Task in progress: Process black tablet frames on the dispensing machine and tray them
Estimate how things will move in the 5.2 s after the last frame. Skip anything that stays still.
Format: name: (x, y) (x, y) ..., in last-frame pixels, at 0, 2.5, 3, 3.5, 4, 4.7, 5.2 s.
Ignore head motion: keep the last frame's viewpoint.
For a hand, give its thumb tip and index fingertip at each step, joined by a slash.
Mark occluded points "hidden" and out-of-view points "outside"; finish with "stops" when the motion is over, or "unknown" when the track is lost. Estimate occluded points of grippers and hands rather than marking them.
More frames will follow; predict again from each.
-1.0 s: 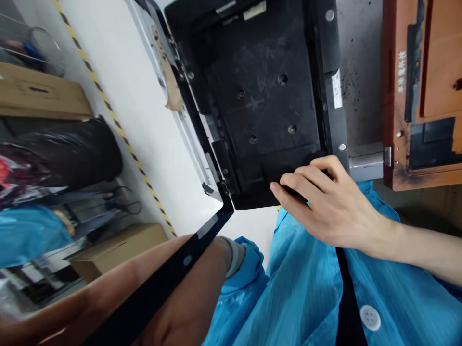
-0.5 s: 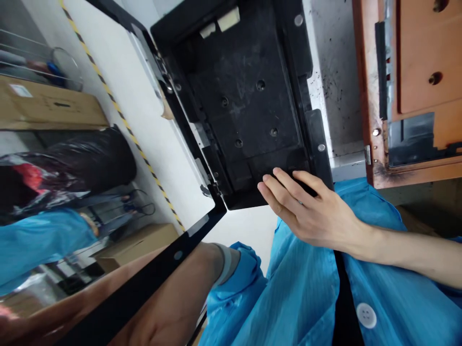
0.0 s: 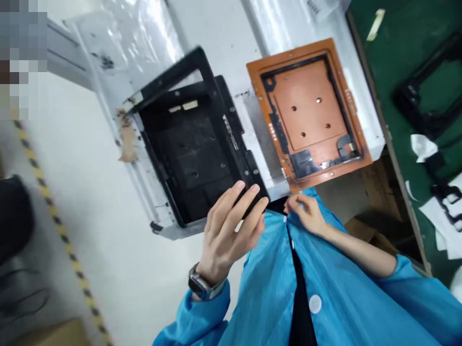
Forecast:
black hinged fixture lid: (202, 144) (187, 83) stops
black tablet frame: hidden outside outside outside outside (440, 128) (437, 140)
right hand: (289, 204)/(285, 212) (323, 179)/(308, 193) (322, 176)/(306, 191) (423, 169)/(413, 170) (443, 191)/(440, 192) (404, 218)/(410, 213) (403, 206)/(403, 200)

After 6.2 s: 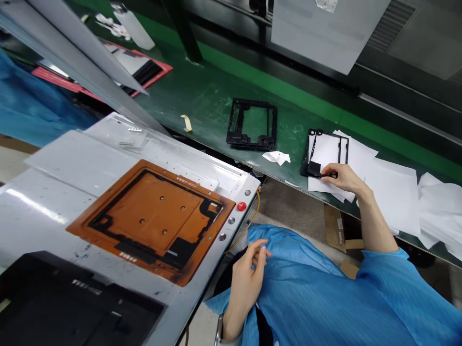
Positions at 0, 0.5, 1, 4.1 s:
left hand: (264, 247)/(267, 243) (267, 249)/(271, 244) (257, 257)/(263, 251) outside
right hand: (322, 179)/(322, 177) (312, 167)/(313, 167) (246, 142)/(246, 143) (226, 154)/(239, 151)

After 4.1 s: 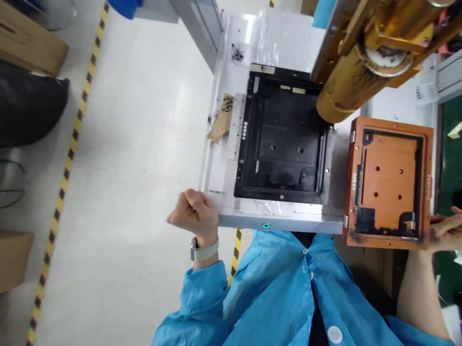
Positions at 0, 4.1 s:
left hand: (187, 189)/(207, 205) (313, 239)/(310, 228)
right hand: outside/(455, 216) (448, 215)/(429, 208)

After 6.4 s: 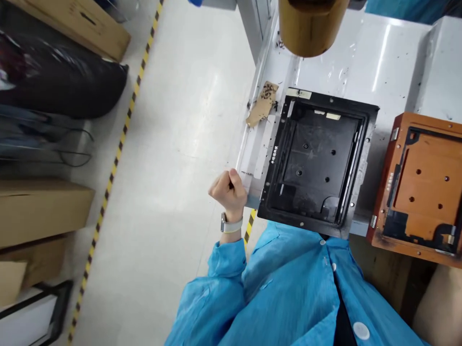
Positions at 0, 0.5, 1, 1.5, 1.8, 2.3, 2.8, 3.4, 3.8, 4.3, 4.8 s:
black hinged fixture lid: (318, 161) (318, 161) (318, 161) (306, 161) (311, 143) (229, 128) (212, 128) (238, 154) stops
black tablet frame: (318, 163) (318, 163) (318, 163) (318, 163) (318, 163) (310, 164) (342, 194) (355, 198) (359, 197) (367, 206) (366, 214)
left hand: (230, 171)/(235, 190) (233, 174)/(231, 193) (249, 172)/(245, 193) (374, 179)/(360, 176) (404, 168)/(382, 162) unknown

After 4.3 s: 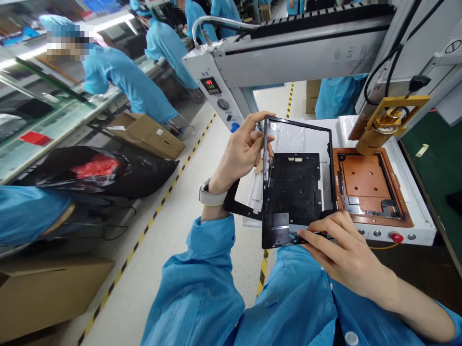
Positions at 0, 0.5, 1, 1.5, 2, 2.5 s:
right hand: (308, 243)/(299, 236) (309, 246)/(299, 239) (308, 244)/(302, 237) (310, 239)/(302, 233) (309, 233)/(301, 226) (308, 236)/(302, 230)

